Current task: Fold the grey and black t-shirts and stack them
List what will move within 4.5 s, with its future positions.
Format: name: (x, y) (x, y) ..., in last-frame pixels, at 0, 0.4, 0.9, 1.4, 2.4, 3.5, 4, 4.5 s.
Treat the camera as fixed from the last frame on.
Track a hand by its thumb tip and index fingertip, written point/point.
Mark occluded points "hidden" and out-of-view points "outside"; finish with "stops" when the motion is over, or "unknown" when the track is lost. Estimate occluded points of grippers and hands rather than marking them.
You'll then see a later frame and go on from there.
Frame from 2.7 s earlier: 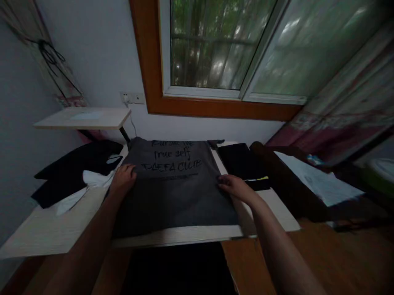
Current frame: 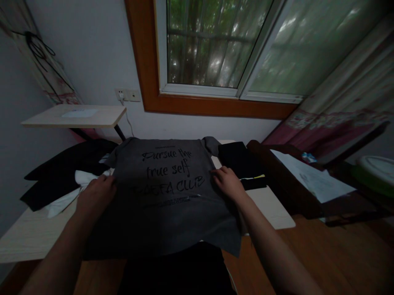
grey t-shirt with black lettering: (167, 193) (167, 191) (165, 194) (164, 202) stops
left hand: (115, 185)/(116, 181) (125, 173)/(126, 165) (120, 176)/(123, 170) unknown
right hand: (215, 176)/(213, 172) (210, 164)/(208, 161) (213, 176)/(210, 172) (215, 187)/(212, 181) (217, 162)/(220, 158) (209, 167)/(212, 162) unknown

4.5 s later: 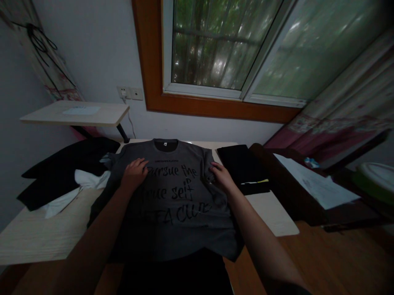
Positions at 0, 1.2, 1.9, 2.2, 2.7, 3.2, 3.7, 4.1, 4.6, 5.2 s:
right hand: (210, 166)/(211, 162) (213, 171)/(216, 169) (244, 147)/(246, 139) (235, 151)/(248, 143) (236, 160)/(247, 153) (235, 152)/(234, 145) (192, 174)/(184, 164) (213, 181)/(211, 166) (217, 180)/(216, 172) (194, 173)/(190, 168)

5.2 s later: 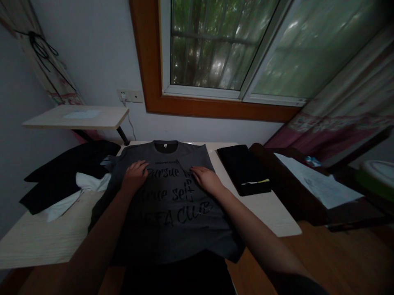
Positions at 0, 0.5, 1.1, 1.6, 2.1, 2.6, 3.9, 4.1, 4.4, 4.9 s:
grey t-shirt with black lettering: (167, 205) (167, 205) (167, 205) (168, 205) (167, 205) (168, 205) (171, 209) (173, 210) (176, 216) (176, 216)
left hand: (146, 170)/(149, 164) (146, 170)/(149, 164) (146, 170)/(148, 164) (146, 170)/(149, 164) (147, 172)/(151, 166) (148, 177)/(152, 171) (124, 193)/(126, 184) (126, 198)/(128, 188) (125, 208)/(127, 199) (114, 182)/(111, 170)
right hand: (194, 174)/(190, 169) (192, 190)/(187, 177) (193, 159)/(197, 152) (197, 159)/(198, 153) (207, 166)/(211, 163) (209, 170)/(212, 166) (217, 176)/(217, 170) (220, 178)/(219, 172) (228, 185)/(226, 180) (208, 176)/(206, 169)

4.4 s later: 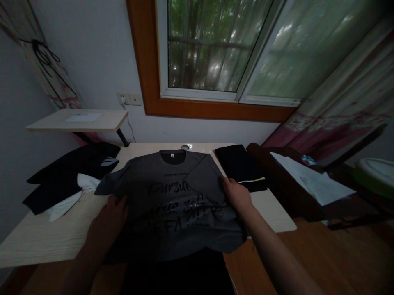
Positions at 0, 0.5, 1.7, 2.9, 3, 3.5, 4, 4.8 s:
left hand: (125, 207)/(126, 199) (114, 182)/(111, 171) (124, 149)/(120, 145) (125, 201)/(125, 188) (125, 201)/(125, 187) (122, 201)/(124, 185) (114, 201)/(124, 190) (114, 200)/(123, 191)
right hand: (225, 184)/(223, 179) (205, 175)/(203, 168) (190, 179)/(191, 169) (164, 197)/(161, 185) (157, 201)/(152, 190) (150, 191)/(147, 186) (153, 198)/(144, 194) (153, 202)/(151, 194)

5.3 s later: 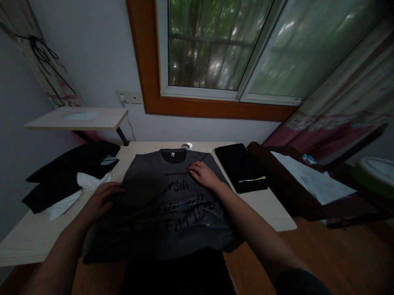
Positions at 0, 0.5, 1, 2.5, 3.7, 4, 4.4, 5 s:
left hand: (112, 200)/(123, 190) (152, 175)/(153, 166) (150, 167)/(148, 158) (152, 160)/(152, 156) (147, 161)/(147, 155) (148, 157)/(148, 151) (148, 154)/(149, 149) (142, 170)/(144, 163)
right hand: (191, 172)/(188, 169) (206, 170)/(204, 163) (206, 169)/(206, 162) (199, 158)/(199, 155) (204, 159)/(203, 153) (202, 156)/(202, 150) (202, 154)/(202, 148) (208, 168)/(207, 161)

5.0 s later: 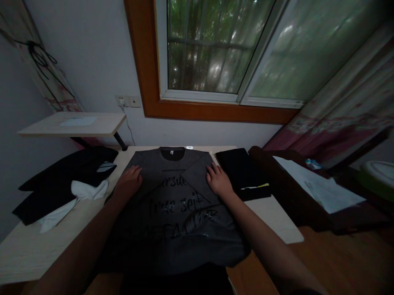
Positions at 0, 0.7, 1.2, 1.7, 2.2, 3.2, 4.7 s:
grey t-shirt with black lettering: (172, 215) (171, 217) (171, 211) (171, 206) (172, 206) (172, 206) (171, 198)
left hand: (140, 176)/(142, 169) (120, 196)/(124, 186) (123, 184)/(125, 175) (124, 177)/(124, 169) (125, 184)/(125, 175) unknown
right hand: (208, 175)/(208, 167) (215, 185)/(215, 176) (213, 178)/(213, 170) (211, 172)/(213, 165) (211, 181)/(213, 172) (212, 184)/(215, 175) (207, 167)/(211, 161)

